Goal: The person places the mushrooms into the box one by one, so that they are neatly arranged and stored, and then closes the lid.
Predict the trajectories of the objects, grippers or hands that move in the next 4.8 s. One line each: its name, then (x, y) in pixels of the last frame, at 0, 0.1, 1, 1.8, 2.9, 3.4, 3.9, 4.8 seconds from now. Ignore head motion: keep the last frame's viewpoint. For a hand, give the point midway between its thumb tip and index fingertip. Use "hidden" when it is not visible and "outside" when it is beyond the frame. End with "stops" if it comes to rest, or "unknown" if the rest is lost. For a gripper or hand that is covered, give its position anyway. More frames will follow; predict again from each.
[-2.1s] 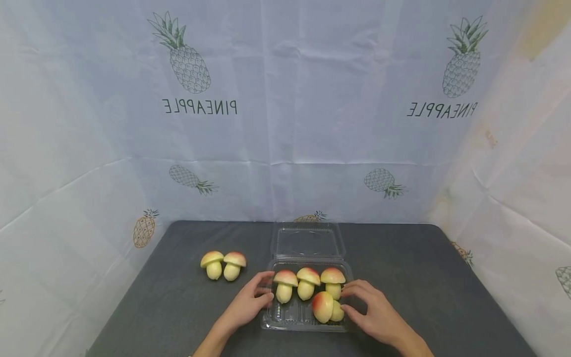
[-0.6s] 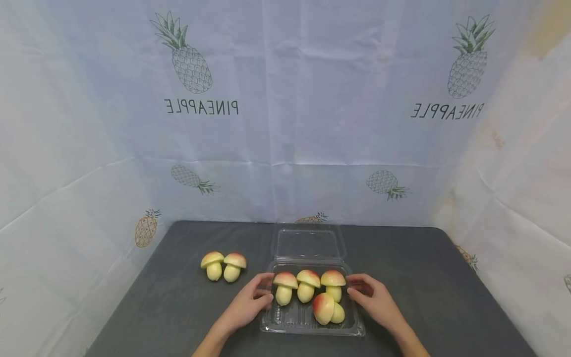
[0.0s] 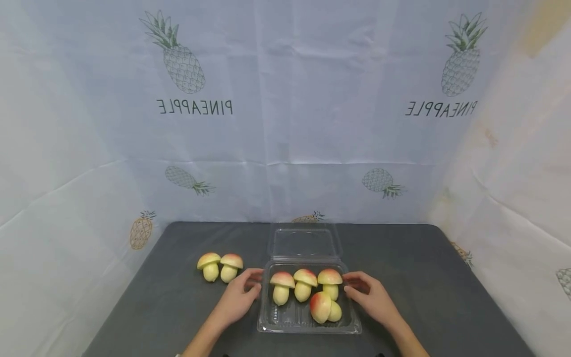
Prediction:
yellow toy mushroom with red-tipped cap: (230, 266) (230, 266) (232, 265) (234, 265) (247, 268) (256, 266) (272, 279) (295, 301)
left hand: (262, 281) (259, 280) (234, 262) (235, 262) (246, 264) (254, 262) (272, 274) (297, 298)

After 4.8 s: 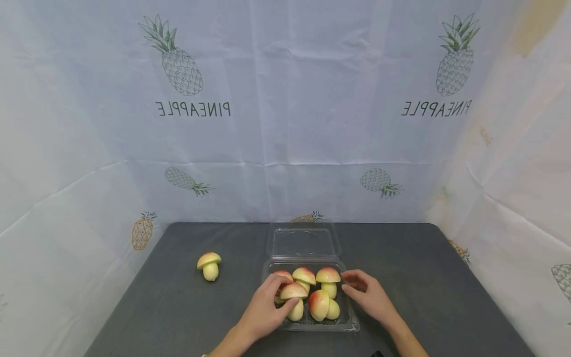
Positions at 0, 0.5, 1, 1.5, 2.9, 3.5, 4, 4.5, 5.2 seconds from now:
yellow toy mushroom with red-tipped cap: (294, 299) (299, 304) (300, 305) (303, 306) (293, 311) stops
left hand: (295, 296) (301, 303) (306, 307) (312, 309) (278, 286) (253, 273) (238, 262) (222, 254) (210, 254)

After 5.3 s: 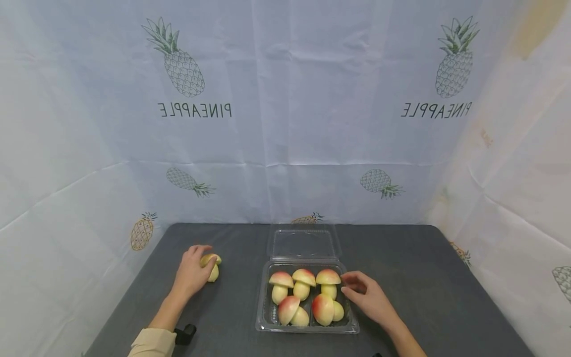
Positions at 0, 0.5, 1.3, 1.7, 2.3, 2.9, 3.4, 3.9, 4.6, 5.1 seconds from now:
yellow toy mushroom with faintly red cap: (211, 266) (212, 266) (226, 271) (236, 273) (245, 268) (264, 272) (281, 278) (301, 289) (305, 303) (303, 307)
left hand: (210, 256) (211, 260) (228, 264) (238, 267) (247, 263) (266, 268) (285, 275) (304, 287) (309, 304) (307, 308)

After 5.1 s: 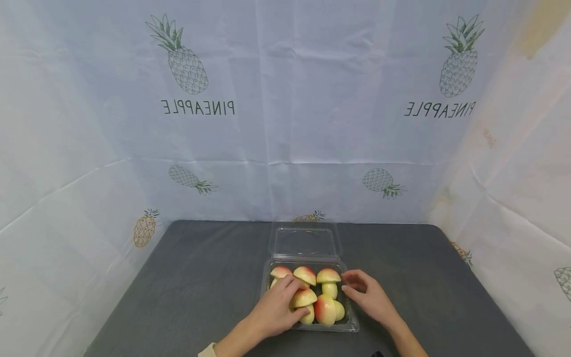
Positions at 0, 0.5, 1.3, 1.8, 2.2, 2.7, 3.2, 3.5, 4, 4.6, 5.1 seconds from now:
left hand: (309, 306) (301, 301) (275, 279) (268, 265) (268, 260) (268, 257) (267, 258) (267, 258) (266, 245) (262, 238) (258, 237)
right hand: (343, 284) (344, 282) (347, 271) (347, 262) (345, 260) (343, 259) (343, 256) (344, 250) (345, 242) (347, 241) (351, 240)

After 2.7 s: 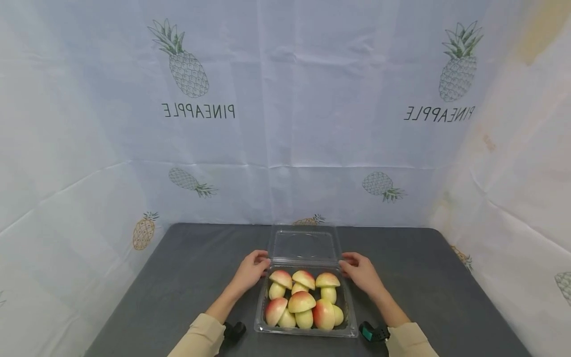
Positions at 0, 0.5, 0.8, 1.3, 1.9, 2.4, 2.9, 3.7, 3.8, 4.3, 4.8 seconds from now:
left hand: (268, 260) (267, 261) (266, 261) (266, 248) (262, 241) (258, 240) (257, 253) (260, 272) stops
right hand: (343, 262) (342, 260) (344, 254) (345, 246) (347, 244) (351, 244) (350, 256) (347, 275) (347, 276) stops

